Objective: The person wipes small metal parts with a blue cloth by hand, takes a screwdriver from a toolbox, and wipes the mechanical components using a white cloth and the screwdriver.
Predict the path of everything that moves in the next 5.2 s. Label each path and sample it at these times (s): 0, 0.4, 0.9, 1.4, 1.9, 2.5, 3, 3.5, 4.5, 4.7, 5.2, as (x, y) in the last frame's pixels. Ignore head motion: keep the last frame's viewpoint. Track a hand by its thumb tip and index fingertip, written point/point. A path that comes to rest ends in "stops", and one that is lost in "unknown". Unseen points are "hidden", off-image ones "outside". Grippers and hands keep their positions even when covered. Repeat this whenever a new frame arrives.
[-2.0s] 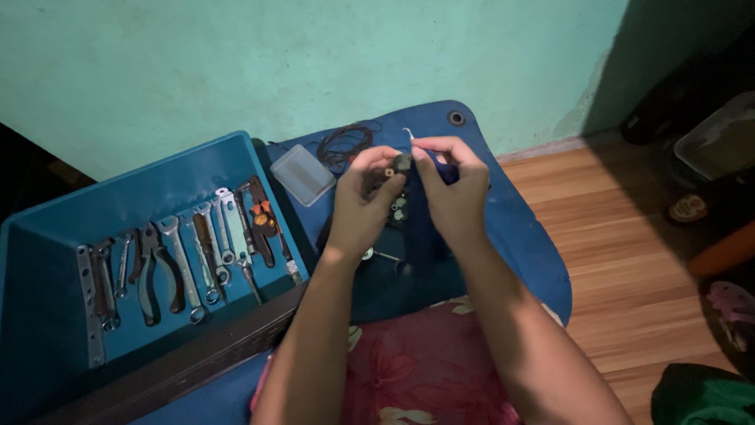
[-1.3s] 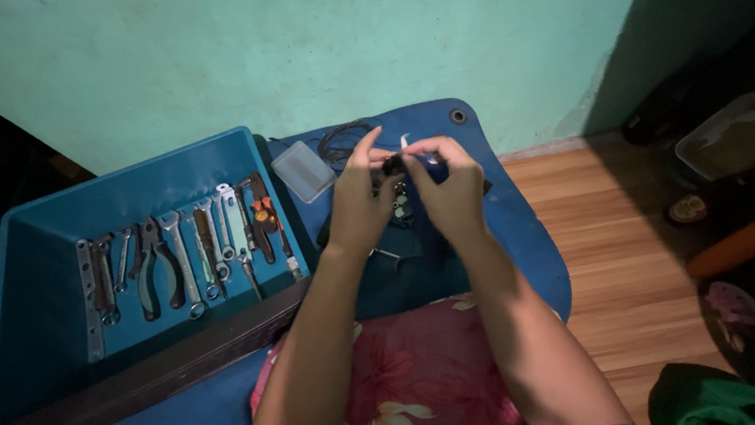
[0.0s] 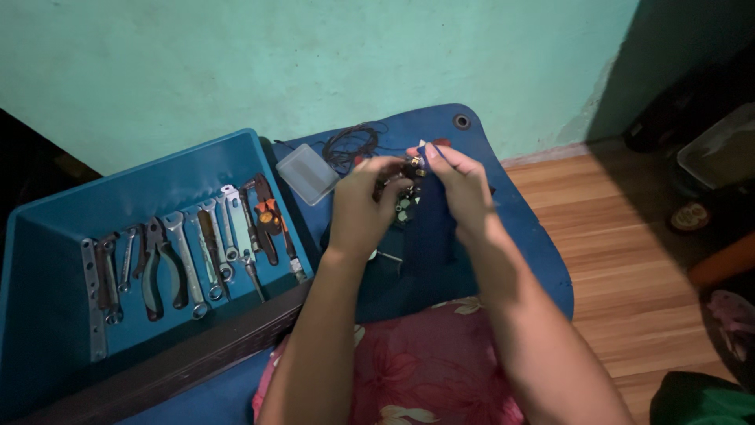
small black switch with brass terminals: (412, 168) (414, 163) (401, 161) (396, 160) (388, 160) (379, 160) (380, 161) (384, 162) (378, 161) (374, 158) (369, 154)
two-sided blue and white cloth: (433, 213) (430, 214) (427, 208) (426, 213) (422, 214) (421, 223) (420, 219) (422, 219) (419, 226) stops
left hand: (407, 179)/(403, 162) (416, 179)/(414, 158) (411, 176)/(410, 149) (404, 174)/(399, 148) (399, 171)/(393, 148) (392, 171)/(386, 150) (392, 171)/(386, 150) (394, 174)/(391, 150) (386, 170)/(383, 148) (382, 165)/(382, 146) (377, 159)/(373, 138)
right hand: (428, 148)/(411, 152) (441, 145)/(439, 142) (423, 157)/(422, 145) (413, 164)/(411, 151) (411, 163)/(406, 148) (405, 171)/(395, 152) (408, 172)/(394, 149) (409, 173)/(398, 151) (405, 178)/(393, 158) (406, 180)/(393, 156) (398, 182)/(391, 164)

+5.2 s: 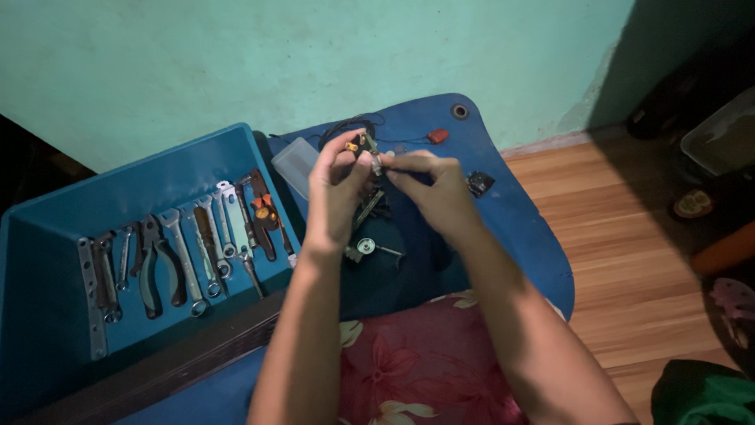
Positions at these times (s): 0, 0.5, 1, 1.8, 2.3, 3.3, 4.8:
small black switch with brass terminals: (361, 148) (375, 156) (382, 153) (396, 152) (380, 148) (393, 153) (371, 144)
two-sided blue and white cloth: (412, 221) (420, 217) (417, 216) (422, 206) (411, 199) (425, 191) (417, 199)
left hand: (369, 152)/(366, 131) (382, 168)/(378, 150) (364, 144)/(382, 127) (388, 161)/(394, 133) (381, 155)/(381, 124) (389, 156)/(394, 132) (368, 155)/(361, 135)
right hand: (391, 176)/(383, 157) (397, 166)/(396, 153) (396, 167)/(395, 156) (411, 154)/(425, 117) (394, 167)/(413, 113) (420, 149)/(427, 133) (406, 162)/(407, 141)

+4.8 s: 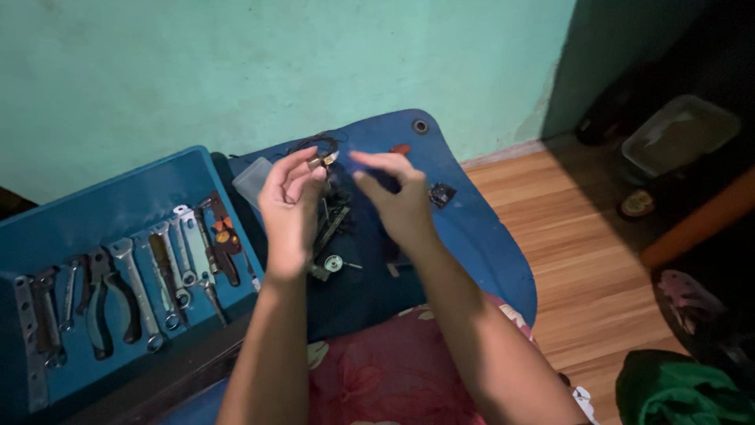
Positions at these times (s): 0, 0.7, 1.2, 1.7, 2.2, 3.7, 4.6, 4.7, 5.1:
small black switch with brass terminals: (323, 161) (328, 164) (326, 163) (323, 163) (315, 164) (316, 170) stops
two-sided blue and white cloth: (372, 213) (360, 213) (373, 214) (365, 218) (380, 210) (362, 229) (359, 237) stops
left hand: (321, 172)/(312, 152) (328, 175)/(320, 157) (325, 172)/(319, 154) (321, 170)/(321, 153) (296, 162)/(310, 142) (301, 165)/(309, 148) (313, 169)/(304, 153) stops
right hand: (358, 176)/(357, 156) (351, 175)/(347, 156) (359, 175)/(353, 154) (347, 178)/(339, 156) (373, 167)/(362, 146) (342, 192)/(328, 168) (335, 200)/(321, 170) (335, 200)/(320, 171) (334, 203)/(324, 176)

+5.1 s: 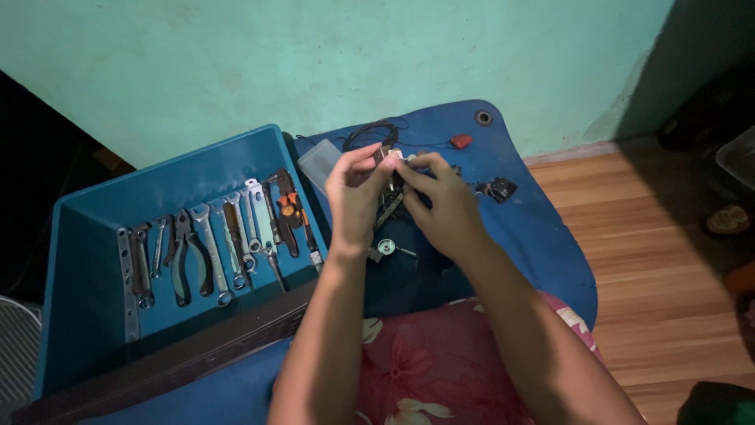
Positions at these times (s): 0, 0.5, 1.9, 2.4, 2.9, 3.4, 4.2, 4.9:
small black switch with brass terminals: (386, 158) (381, 158) (395, 165) (386, 167) (379, 168) (353, 175) (245, 194) (131, 233)
two-sided blue and white cloth: (427, 230) (425, 229) (429, 236) (448, 253) (413, 257) stops
left hand: (390, 159)/(380, 145) (365, 153)/(381, 148) (386, 162)/(399, 162) (376, 159)/(388, 157) (385, 165)/(391, 154) (364, 153)/(360, 136) (260, 197)/(254, 202) (147, 235)/(140, 238)
right hand: (404, 190)/(397, 163) (406, 186)/(394, 155) (405, 189)/(400, 161) (418, 216)/(398, 194) (405, 193)/(403, 188) (402, 181)/(402, 168) (402, 189)/(399, 178) (411, 195)/(411, 184)

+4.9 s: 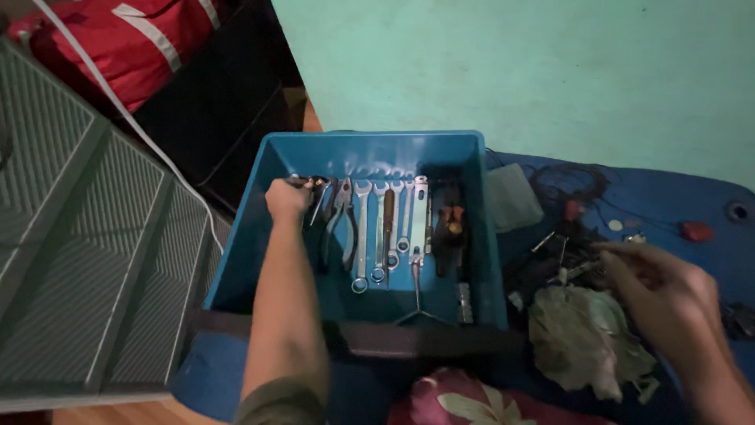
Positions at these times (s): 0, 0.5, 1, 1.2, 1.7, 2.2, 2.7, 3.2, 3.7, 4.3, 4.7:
small black switch with brass terminals: (309, 182) (312, 182) (314, 183) (311, 182) (359, 224) stops
two-sided blue and white cloth: (586, 339) (586, 339) (586, 339) (586, 339) (612, 355) (616, 327) (751, 356) (723, 295) outside outside outside
black-handled screwdriver: (530, 257) (530, 257) (530, 257) (530, 257) (530, 257) (530, 257) (530, 257) (530, 257) (530, 257) (530, 257) (545, 236)
left hand: (310, 183)/(303, 183) (323, 187)/(316, 184) (323, 193)/(306, 187) (323, 191)/(301, 179) (416, 187)/(409, 183) (573, 296)/(568, 273) (688, 351)/(673, 274) (622, 288)/(611, 238) (735, 375)/outside (536, 241)/(532, 232) (523, 273)/(517, 252)
right hand: (611, 265)/(612, 251) (611, 263)/(603, 250) (614, 263)/(609, 251) (615, 269)/(612, 255) (601, 339)/(606, 287) (623, 305)/(640, 305) (707, 290)/(673, 276) outside/(711, 270) outside outside outside

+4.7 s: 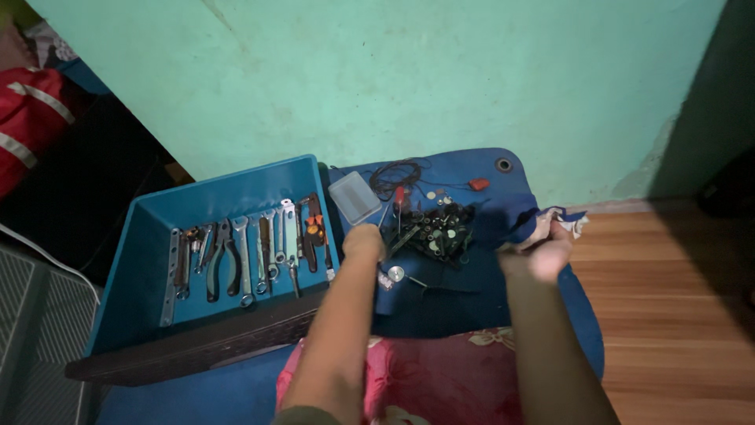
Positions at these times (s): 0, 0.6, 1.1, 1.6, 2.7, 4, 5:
two-sided blue and white cloth: (540, 230) (461, 240) (420, 241) (431, 243) (425, 245) (436, 232) (439, 236)
black-handled screwdriver: (380, 224) (393, 207) (422, 218) (423, 227) (420, 230) (426, 233) (421, 223)
left hand: (377, 258)/(372, 243) (392, 227)/(393, 224) (405, 236)/(413, 237) (419, 246)/(407, 245) (425, 259)/(414, 254) (424, 257)/(418, 247) (420, 246)/(421, 235)
right hand: (552, 218)/(539, 196) (491, 215)/(463, 218) (436, 228)/(417, 218) (436, 236)/(423, 222) (427, 235)/(414, 217) (450, 215)/(442, 207) (443, 220)/(433, 214)

